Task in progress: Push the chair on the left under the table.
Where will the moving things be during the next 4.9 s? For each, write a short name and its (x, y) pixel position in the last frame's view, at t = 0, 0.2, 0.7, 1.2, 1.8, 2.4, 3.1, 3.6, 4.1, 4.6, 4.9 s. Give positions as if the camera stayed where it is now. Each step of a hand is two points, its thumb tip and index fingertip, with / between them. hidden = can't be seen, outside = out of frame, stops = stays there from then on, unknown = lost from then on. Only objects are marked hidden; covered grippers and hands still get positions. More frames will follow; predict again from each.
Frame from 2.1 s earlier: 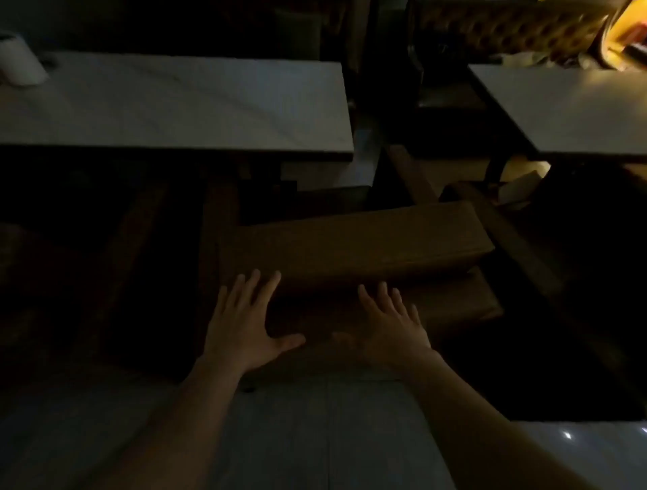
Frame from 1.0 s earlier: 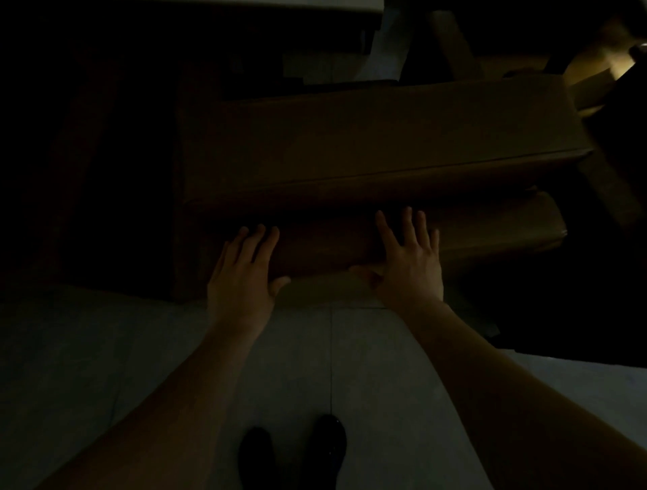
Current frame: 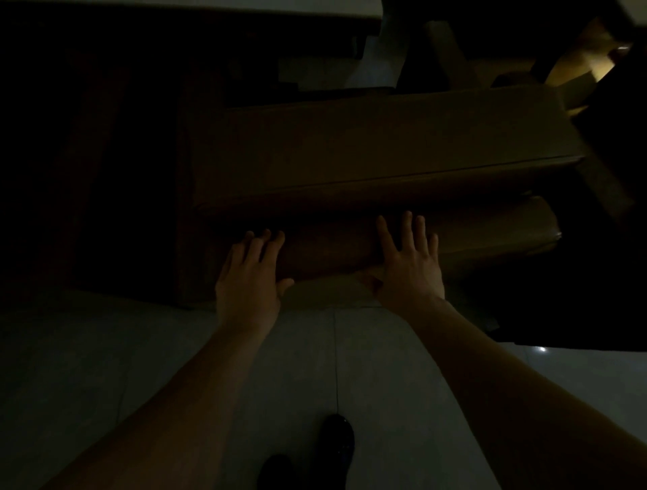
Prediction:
brown leather armchair: (612, 222) (612, 222) (612, 222) (612, 222) (612, 222) (612, 222) outside outside outside outside outside
left hand: (291, 279)/(277, 233) (310, 284)/(280, 225) (370, 299)/(321, 196) outside outside outside outside outside outside outside outside
right hand: (357, 269)/(384, 214) (362, 276)/(383, 217) (422, 315)/(466, 231) outside outside outside outside outside outside outside outside

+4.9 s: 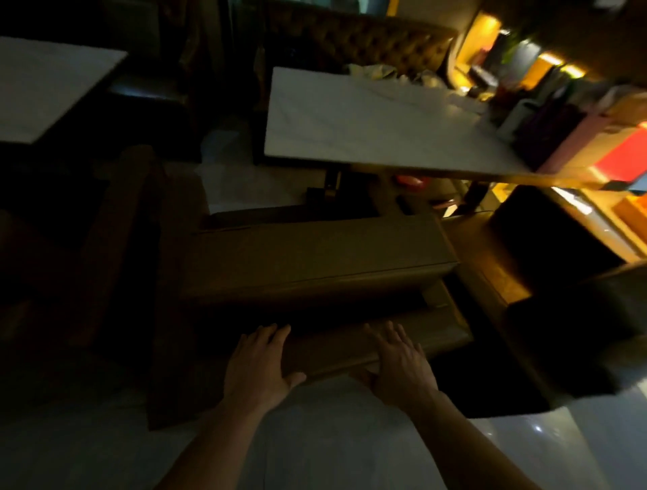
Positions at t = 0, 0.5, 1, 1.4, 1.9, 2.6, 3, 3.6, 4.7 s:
brown leather armchair: (571, 298) (571, 298) (571, 298) (571, 298) (571, 298) (568, 284) (572, 290) (587, 322) (544, 256)
left hand: (309, 367)/(289, 317) (536, 384)/(504, 312) outside outside outside outside/(638, 333) outside/(642, 343) outside (605, 332)/(591, 302)
right hand: (350, 367)/(367, 315) (588, 391)/(611, 335) outside outside outside outside outside outside outside

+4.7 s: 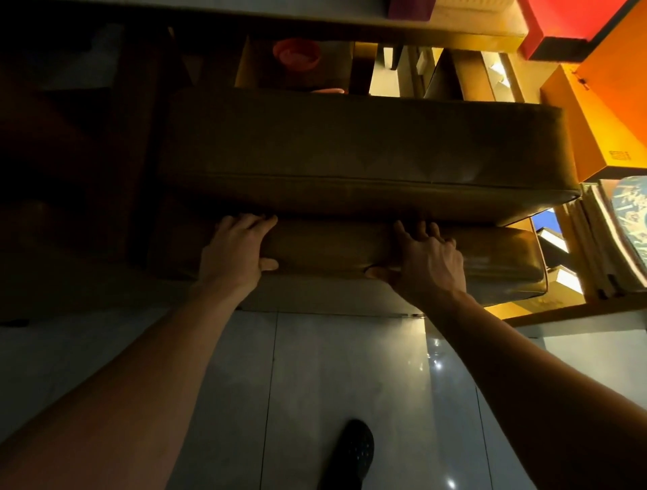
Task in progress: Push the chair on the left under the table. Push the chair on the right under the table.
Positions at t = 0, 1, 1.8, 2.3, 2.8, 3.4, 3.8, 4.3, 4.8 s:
brown leather armchair: (61, 162) (61, 162) (61, 162) (61, 162) (61, 162) (61, 162) (61, 162) (61, 162) outside
brown leather armchair: (364, 157) (365, 162) (366, 160) (360, 184) (375, 187) stops
left hand: (276, 258)/(272, 211) (273, 272)/(269, 224) (274, 268)/(267, 220) (276, 268)/(269, 217) (240, 299)/(225, 244) outside outside outside outside
right hand: (366, 268)/(399, 217) (365, 281)/(397, 230) (364, 277)/(396, 227) (364, 277)/(395, 225) (334, 286)/(364, 249) outside outside outside outside

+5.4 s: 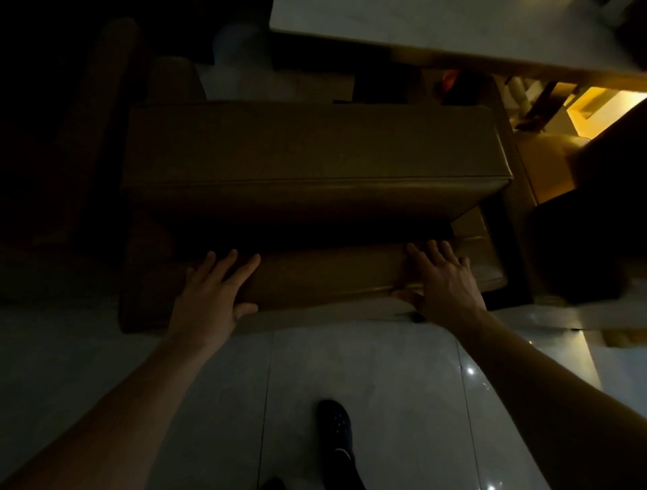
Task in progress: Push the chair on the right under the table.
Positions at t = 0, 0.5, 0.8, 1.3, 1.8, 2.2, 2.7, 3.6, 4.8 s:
brown leather armchair: (318, 167) (301, 181) (307, 179) (303, 143) (309, 147) (314, 146) (311, 129) (312, 135) (315, 146)
left hand: (257, 303)/(254, 254) (215, 321)/(217, 268) (211, 319)/(215, 267) (212, 270)/(215, 220) (216, 280)/(217, 233) (216, 282)/(219, 234) (222, 271)/(223, 225) (213, 276)/(216, 230) (211, 276)/(216, 228)
right hand: (392, 290)/(412, 240) (359, 323)/(388, 270) (355, 317)/(386, 265) (344, 278)/(375, 232) (351, 285)/(379, 238) (352, 287)/(378, 236) (356, 277)/(381, 229) (348, 287)/(375, 236) (346, 285)/(374, 236)

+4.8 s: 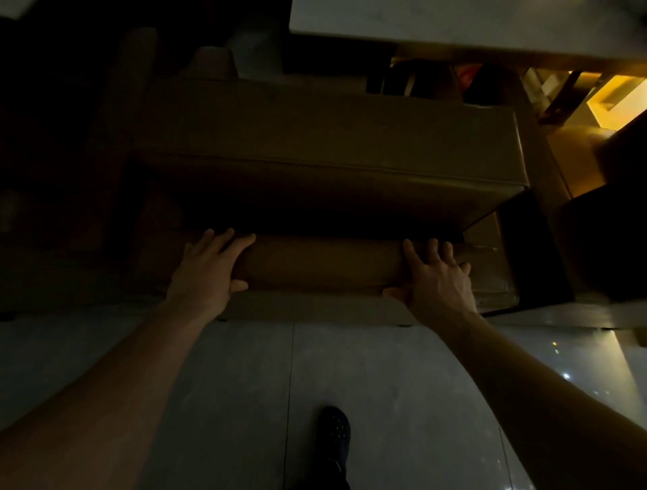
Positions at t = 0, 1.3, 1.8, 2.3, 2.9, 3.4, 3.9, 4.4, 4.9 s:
brown leather armchair: (61, 162) (61, 162) (61, 162) (61, 162) outside outside outside outside outside
brown leather armchair: (334, 147) (383, 186) stops
left hand: (245, 279)/(249, 230) outside outside outside outside outside outside outside outside
right hand: (383, 286)/(410, 234) (40, 298)/(85, 231) outside outside outside outside outside outside outside

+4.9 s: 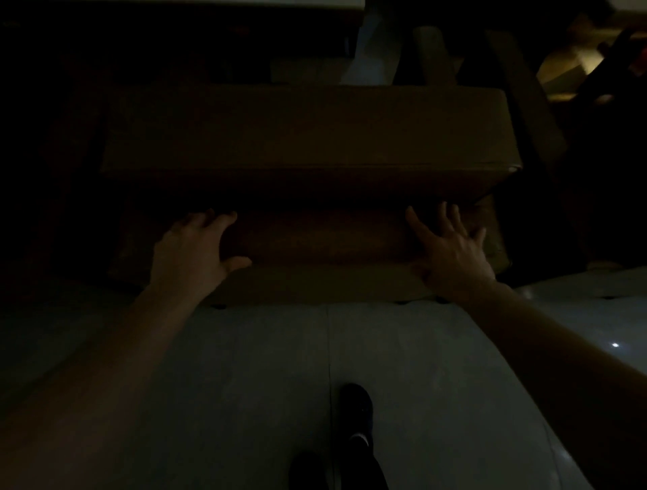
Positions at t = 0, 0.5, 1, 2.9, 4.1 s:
brown leather armchair: (311, 152) (337, 166) stops

